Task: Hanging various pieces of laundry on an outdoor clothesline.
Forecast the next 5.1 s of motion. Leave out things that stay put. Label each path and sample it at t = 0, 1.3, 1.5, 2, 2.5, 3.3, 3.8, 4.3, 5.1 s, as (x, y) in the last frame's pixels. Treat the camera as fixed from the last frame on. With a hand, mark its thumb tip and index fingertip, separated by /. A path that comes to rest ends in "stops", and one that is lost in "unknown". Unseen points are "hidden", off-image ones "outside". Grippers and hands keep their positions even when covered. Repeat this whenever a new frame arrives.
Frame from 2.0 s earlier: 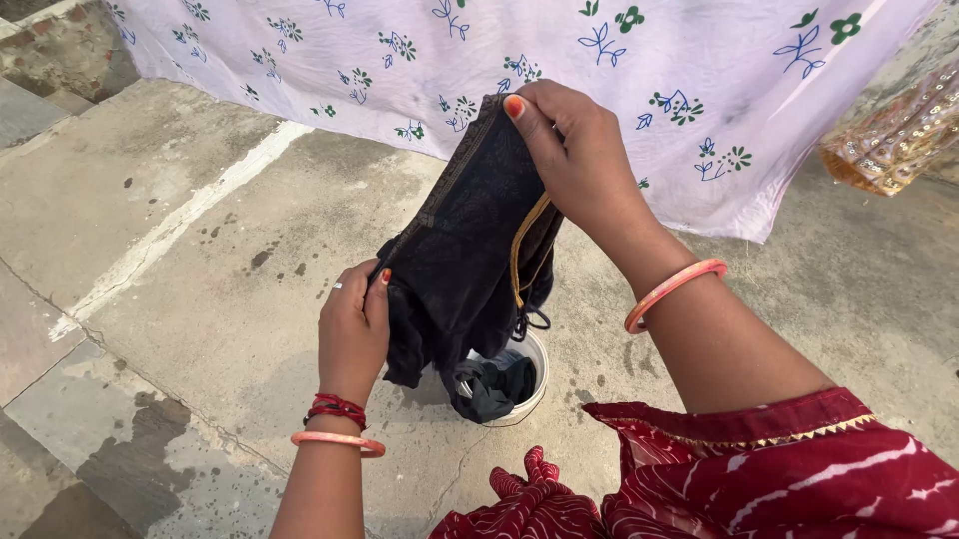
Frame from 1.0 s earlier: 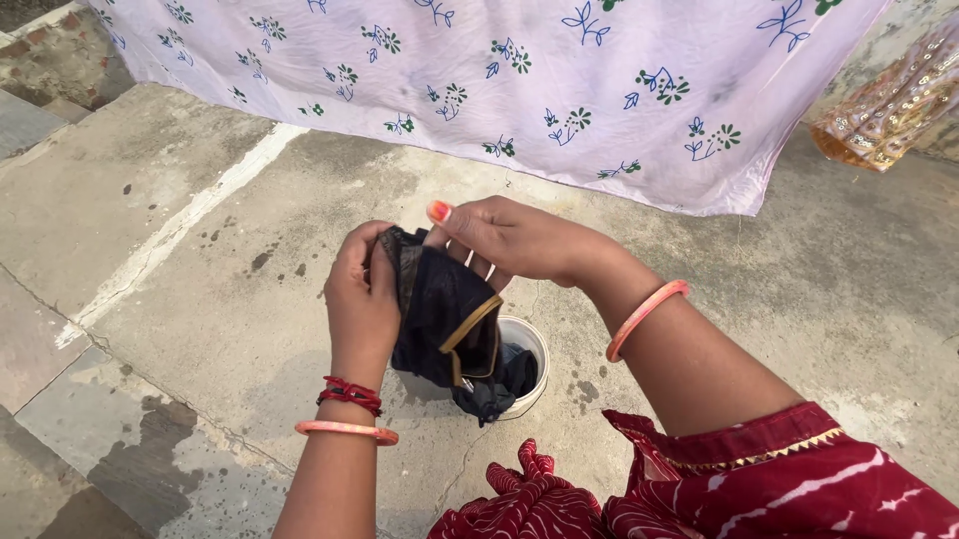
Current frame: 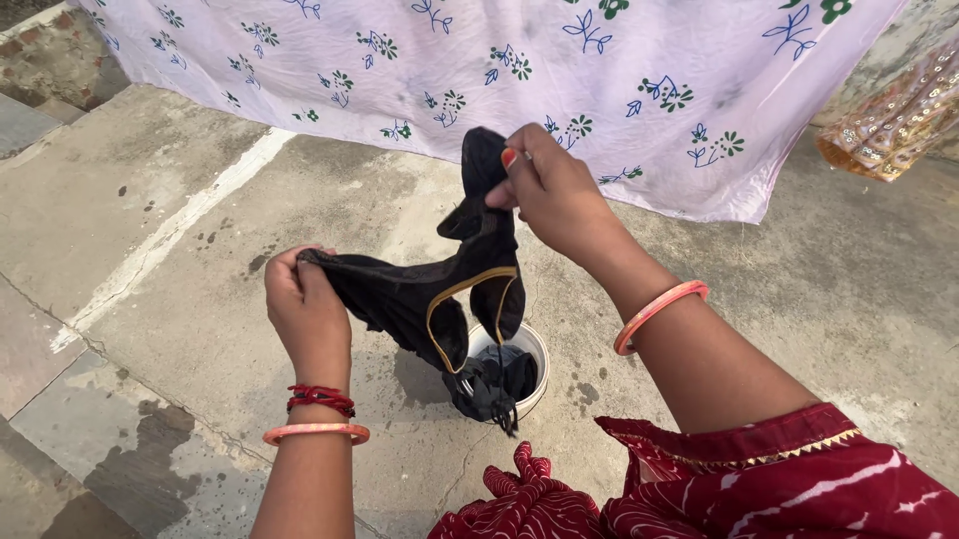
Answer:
black blouse with gold trim: (447, 284) (460, 125) (444, 84) outside outside outside outside outside outside
left hand: (304, 256)/(321, 256) (388, 159)/(411, 172) (363, 133)/(385, 141) (412, 35)/(430, 28) outside outside outside outside outside
right hand: (507, 156)/(510, 164) outside (481, 72)/outside unknown

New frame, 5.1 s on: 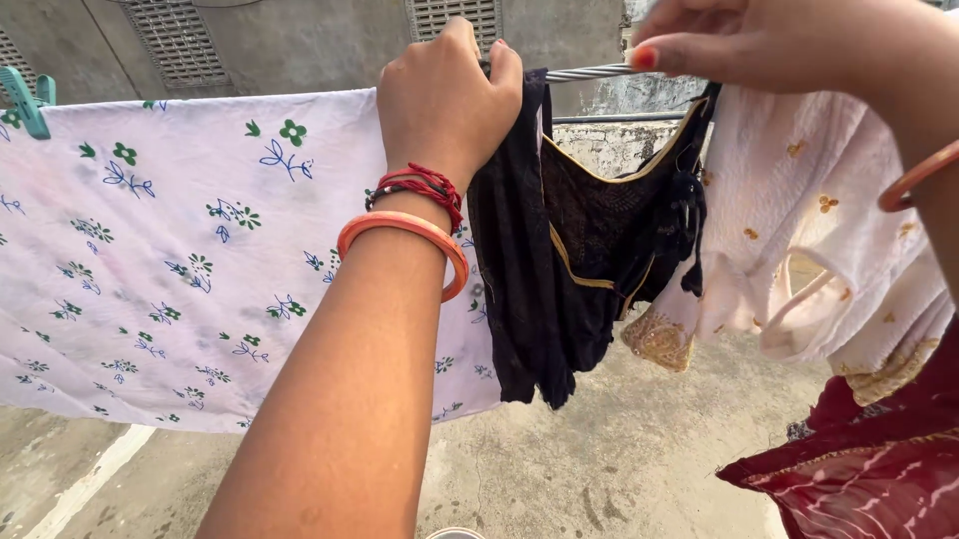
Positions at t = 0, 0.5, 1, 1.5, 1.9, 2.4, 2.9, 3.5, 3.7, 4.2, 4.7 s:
black blouse with gold trim: (577, 240) (573, 261) (597, 249) (620, 256) (681, 253) (650, 233) (642, 253) (623, 239) (603, 249) (607, 241) (601, 250)
left hand: (498, 44)/(473, 70) (478, 25)/(466, 73) (508, 11)/(484, 80) (516, 26)/(476, 88) (545, 89)/(489, 92) (541, 100)/(515, 53) (616, 89)/(594, 57) (576, 52)/(551, 59) (569, 39)/(543, 32) (580, 69)/(552, 80) (580, 75)/(563, 71)
right hand: (640, 67)/(655, 42) (528, 105)/(526, 73) (547, 103)/(532, 57) (627, 79)/(633, 61) (674, 77)/(667, 53) (629, 64)/(633, 59) (617, 53)/(623, 63) (606, 62)/(611, 71) (598, 66)/(607, 76) (594, 55)/(609, 72) (619, 73)/(612, 72)

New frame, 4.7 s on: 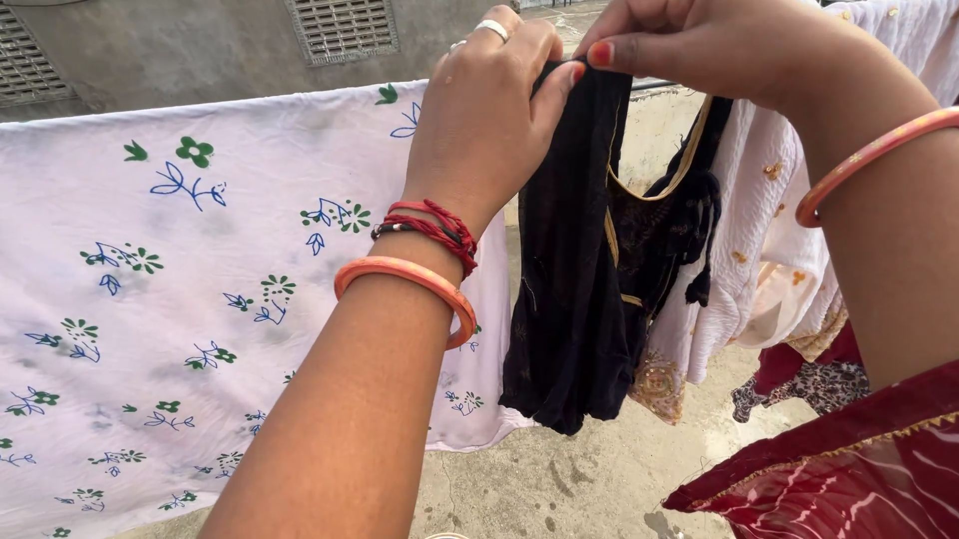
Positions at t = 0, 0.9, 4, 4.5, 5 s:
black blouse with gold trim: (599, 247) (609, 230) (571, 220) (592, 225) (615, 230)
left hand: (567, 61)/(545, 57) (569, 78)/(546, 75) (560, 325)/(554, 284) (598, 265)/(606, 205) (586, 211)/(566, 155)
right hand: (599, 57)/(586, 57) (605, 28)/(596, 44) unknown

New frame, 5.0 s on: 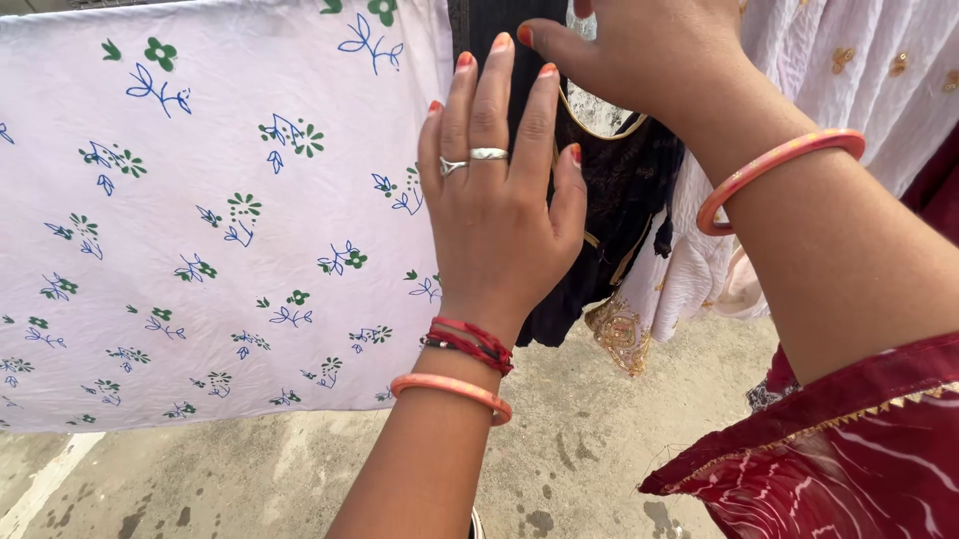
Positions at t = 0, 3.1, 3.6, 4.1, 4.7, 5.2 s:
black blouse with gold trim: (607, 187) (520, 317) stops
right hand: (539, 44)/(591, 18) (544, 217)/(534, 211) (550, 354)/(545, 344) (573, 452)/(572, 448) (593, 532)/(590, 528) outside

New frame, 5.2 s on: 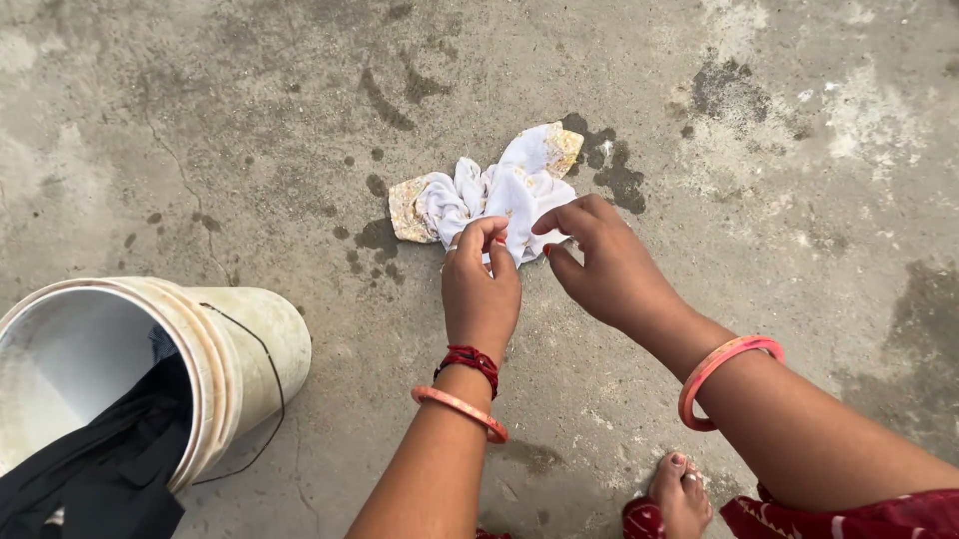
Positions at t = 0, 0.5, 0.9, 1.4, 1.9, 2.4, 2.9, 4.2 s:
white blouse with gold embroidery: (491, 195) (468, 204) (469, 192) (400, 367) hidden hidden hidden hidden
left hand: (498, 243)/(501, 225) (534, 255)/(494, 201) (466, 180)/(451, 173) unknown
right hand: (552, 254)/(543, 233) (527, 255)/(520, 230) (532, 258)/(530, 217) (560, 328)/(554, 266) unknown

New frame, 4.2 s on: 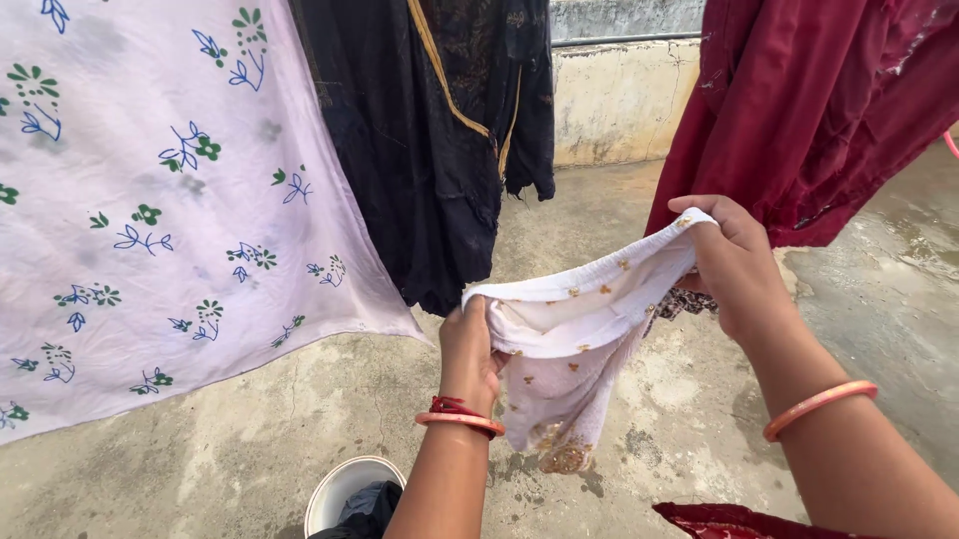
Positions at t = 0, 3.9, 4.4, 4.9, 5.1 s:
white blouse with gold embroidery: (577, 337) hidden (367, 160) hidden hidden

